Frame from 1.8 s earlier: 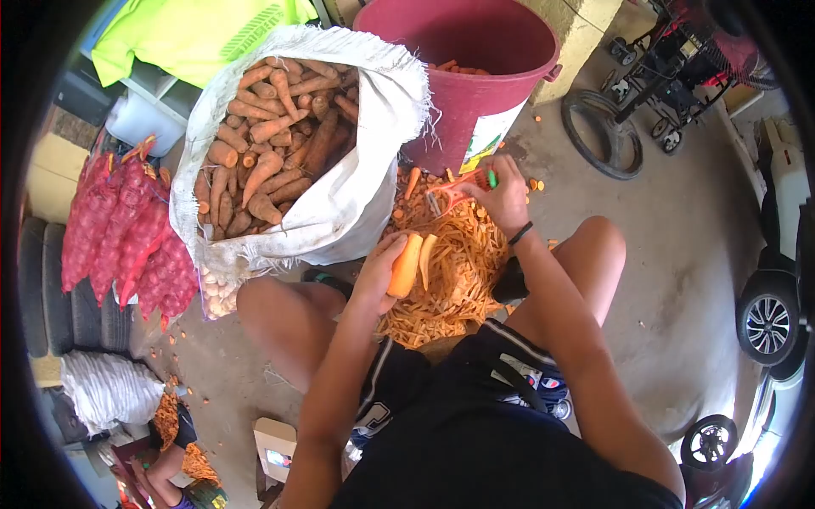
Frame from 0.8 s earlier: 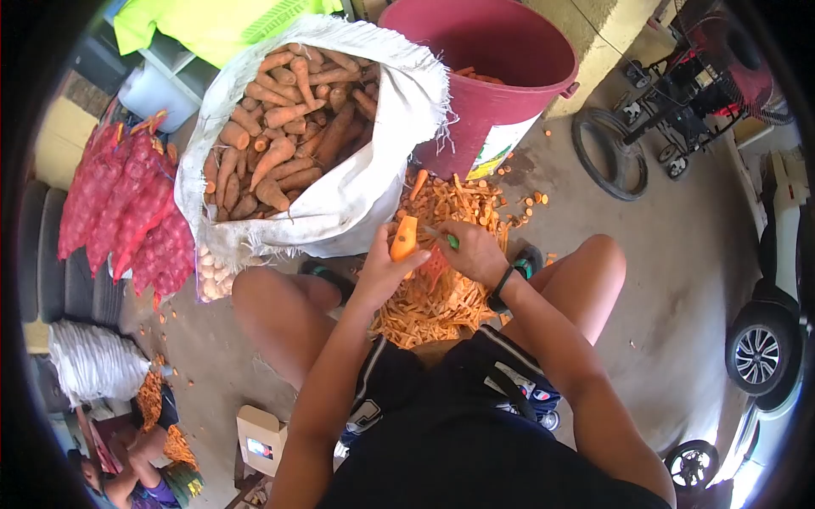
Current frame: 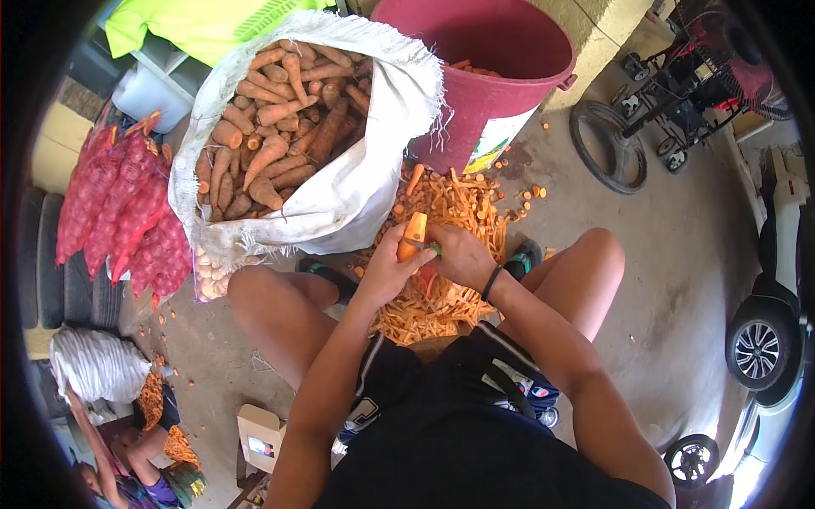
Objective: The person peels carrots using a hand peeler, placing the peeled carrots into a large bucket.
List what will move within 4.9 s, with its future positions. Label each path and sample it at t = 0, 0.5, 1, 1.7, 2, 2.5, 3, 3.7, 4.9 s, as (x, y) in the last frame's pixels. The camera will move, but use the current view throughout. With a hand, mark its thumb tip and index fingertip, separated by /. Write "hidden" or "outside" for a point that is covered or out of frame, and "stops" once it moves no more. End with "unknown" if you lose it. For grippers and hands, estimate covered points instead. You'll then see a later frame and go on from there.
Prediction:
orange-red Y-shaped peeler: (427, 275) (428, 277) (441, 294) (457, 276) (447, 268) (427, 265) (432, 262) (442, 272) (464, 275)
green-handled knife: (425, 246) (423, 245) (443, 247) (461, 240) (457, 235) (428, 239) (427, 235) (451, 237) hidden
thick peeled carrot: (413, 237) (415, 239) (419, 246) (421, 247) (408, 232) (409, 228) (412, 228) (389, 221) (427, 255)
left hand: (429, 253)/(419, 227) (432, 254)/(420, 234) (428, 264)/(428, 238) (425, 265)/(420, 238) (414, 246)/(405, 222) (419, 243)/(404, 228) (423, 242)/(407, 227) (390, 226)/(375, 201) (441, 269)/(436, 256)
right hand: (430, 255)/(429, 238) (431, 254)/(430, 240) (439, 271)/(431, 273) (460, 250)/(459, 245) (455, 245)/(454, 240) (432, 247)/(437, 235) (435, 240)/(440, 231) (447, 248)/(450, 244) (465, 252)/(473, 251)

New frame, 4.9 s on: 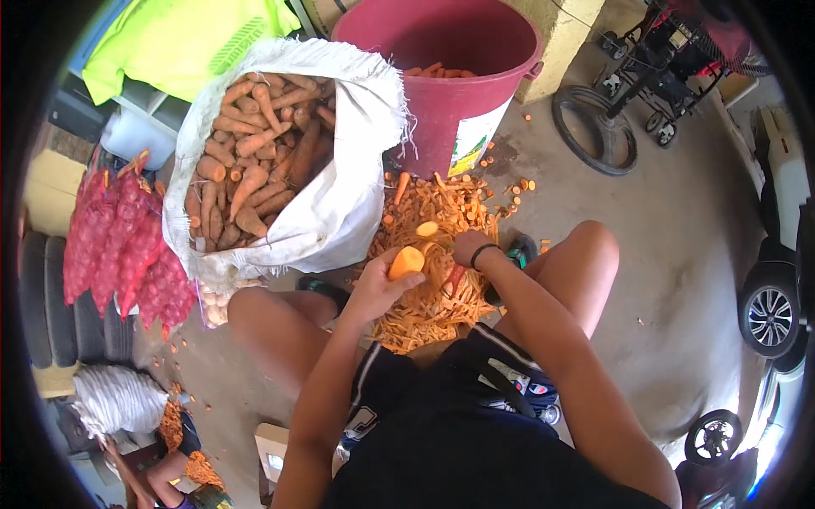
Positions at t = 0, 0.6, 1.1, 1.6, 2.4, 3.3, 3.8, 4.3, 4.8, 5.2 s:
orange-red Y-shaped peeler: (455, 279) (450, 290) (445, 289) (441, 293) (438, 289) (437, 290) (436, 290) (429, 274) (408, 271) (424, 274)
green-handled knife: hidden hidden (440, 263) (435, 264) (436, 264) (435, 261) (434, 260) (430, 244) (413, 244) (430, 240)
thick peeled carrot: (406, 265) (408, 179) hidden hidden hidden hidden hidden hidden hidden hidden
slender carrot: (274, 202) (274, 202) (274, 202) (274, 202) (274, 202) (274, 202) (288, 207) (306, 214) (385, 249) (377, 254)
left hand: (421, 277)/(416, 265) (404, 161)/(424, 177) (374, 233)/(364, 208) (367, 258)/(359, 244) (354, 248)/(346, 234) (313, 217)/(301, 190) (275, 197)/(287, 188) (299, 209)/(311, 198) (397, 246)/(396, 242) (377, 241)/(381, 230)
right hand: (452, 256)/(461, 253) (442, 272)/(458, 265) (437, 277)/(451, 269) (433, 279)/(447, 271) (432, 276)/(445, 268) (431, 273)/(444, 264) (431, 272)/(441, 264) (427, 254)/(434, 242) (409, 249)/(416, 242) (424, 257)/(431, 242)

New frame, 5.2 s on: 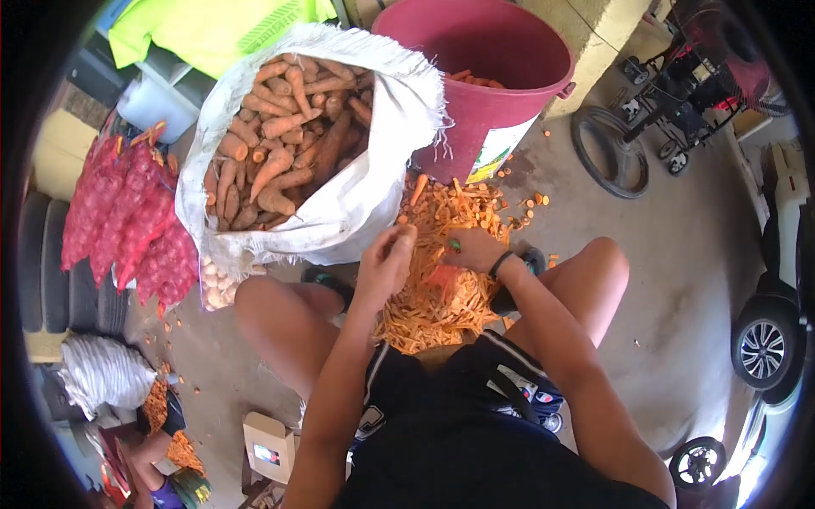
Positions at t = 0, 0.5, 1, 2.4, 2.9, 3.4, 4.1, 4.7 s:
orange-red Y-shaped peeler: (443, 276) (434, 241) (445, 220) (428, 261) (427, 259) (422, 271) (439, 238) (425, 253)
green-handled knife: (452, 243) (466, 218) (488, 204) (459, 239) (458, 238) (452, 248) (474, 218) (457, 231)
slender carrot: (399, 252) (407, 277) (407, 274) (405, 265) (402, 263) (405, 269) stops
right hand: (445, 259)/(452, 246) (439, 236)/(451, 209) (454, 219)/(469, 197) (431, 259)/(442, 229) (431, 251)/(445, 219) (426, 264)/(437, 238) (437, 238)/(453, 210) (430, 249)/(442, 218)

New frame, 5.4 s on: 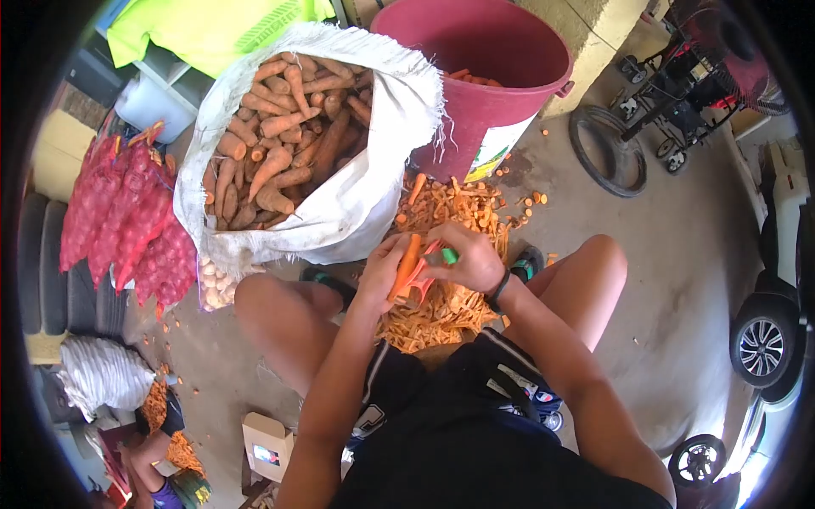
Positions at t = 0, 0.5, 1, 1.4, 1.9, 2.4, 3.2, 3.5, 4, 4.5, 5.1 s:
orange-red Y-shaped peeler: (419, 277) (441, 240) (419, 281) (427, 281) (447, 299) (449, 300) (442, 290) (445, 301) (459, 392) (464, 413) (471, 413)
green-handled knife: (450, 256) (469, 216) (431, 257) (435, 252) (450, 271) (452, 270) (445, 261) (462, 246) (491, 321) (505, 357) (507, 356)
slender carrot: (406, 266) (387, 269) (408, 251) (413, 260) (446, 158) hidden hidden hidden hidden hidden hidden
left hand: (405, 233)/(418, 235) (381, 231)/(399, 230) (416, 258)/(413, 243) (422, 268)/(417, 255) (442, 137)/(454, 154) (300, 164)/(300, 140) (308, 196)/(297, 167) (363, 275)/(329, 212) (386, 338)/(329, 251) (393, 370)/(371, 292) (389, 375)/(397, 353)
right hand: (430, 260)/(441, 228) (457, 227)/(462, 210) (428, 262)/(430, 250) (439, 261)/(440, 248) (447, 285)/(454, 276) (447, 282)/(455, 273) (435, 274)/(445, 263) (426, 257)/(427, 260) (420, 341)/(416, 327) (421, 375)/(426, 351) (423, 363)/(429, 353)

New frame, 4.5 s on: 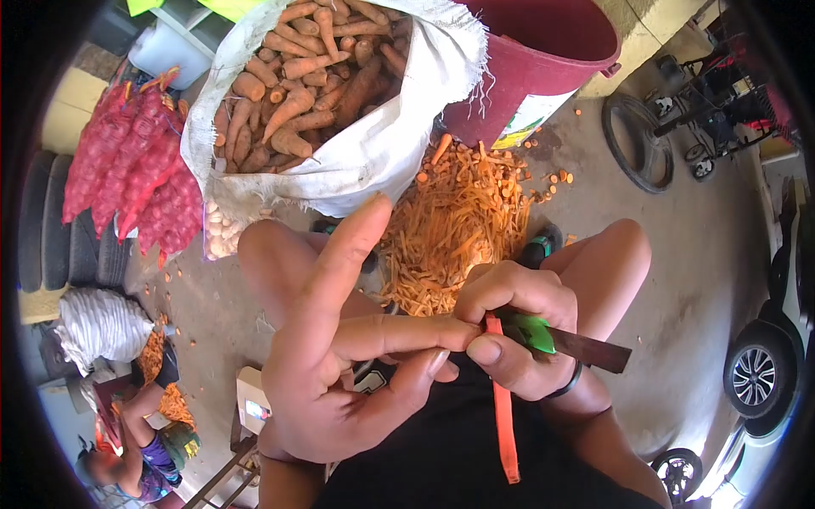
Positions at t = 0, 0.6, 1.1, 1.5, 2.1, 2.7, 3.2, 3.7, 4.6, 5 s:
orange-red Y-shaped peeler: (503, 405) (510, 406) (510, 407) (527, 422) (540, 423) (531, 405) (536, 396) (530, 396) (476, 360) (507, 258)
green-handled knife: (558, 341) (560, 340) (551, 341) (588, 373) (596, 363) (575, 342) (571, 333) (568, 326) (502, 292) (505, 196)
slender carrot: (311, 121) (311, 121) (311, 121) (311, 121) (311, 121) (311, 121) (311, 121) (311, 121) (311, 121) (330, 131)
left hand: (426, 347)/(409, 244) (417, 351)/(428, 323) (420, 350)/(439, 311) (475, 383)/(476, 346) (491, 371)/(500, 350) (451, 331)/(459, 297) (455, 320)/(468, 291) (490, 311)/(471, 229) (441, 298)/(409, 196) (332, 122)/(326, 98)
right hand: (457, 354)/(464, 324) (459, 339)/(468, 327) (461, 344)/(465, 333) (486, 373)/(485, 361) (502, 357)/(497, 351) (489, 325)/(484, 328) (489, 318)/(483, 325) (489, 315)/(484, 315) (460, 281)/(461, 279) (479, 199)/(491, 200)

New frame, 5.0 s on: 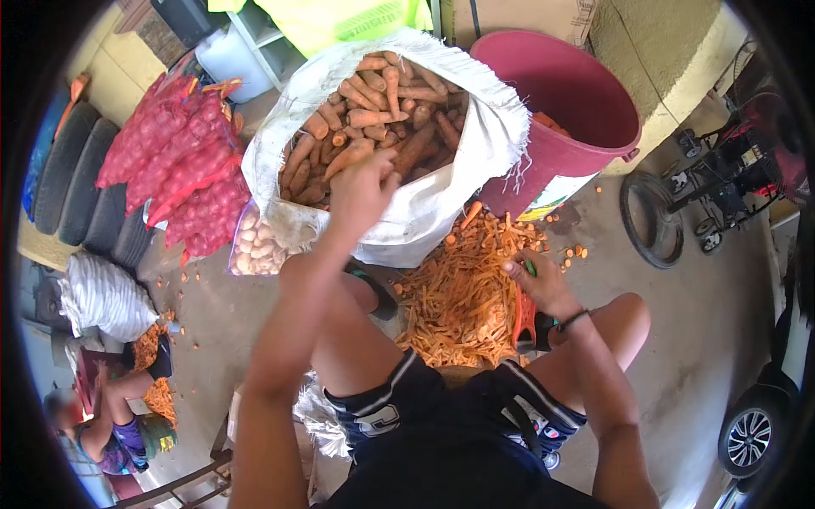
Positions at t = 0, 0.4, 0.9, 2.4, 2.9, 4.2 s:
orange-red Y-shaped peeler: (523, 318) (500, 315) (496, 289) (503, 245) (514, 236) (508, 243)
green-handled knife: (528, 266) (509, 282) (512, 259) (537, 237) (555, 232) (546, 236)
slender carrot: (387, 184) (408, 201) (439, 227) (463, 275) stops
left hand: (395, 180)/(392, 157) (379, 168)/(387, 159) (449, 212)/(454, 207) (464, 254)/(474, 247) stops
right hand: (507, 266)/(516, 268) (495, 293)/(501, 287) (502, 262)/(500, 253) (509, 243)/(526, 223) (520, 238)/(536, 221) (516, 237)/(535, 217)

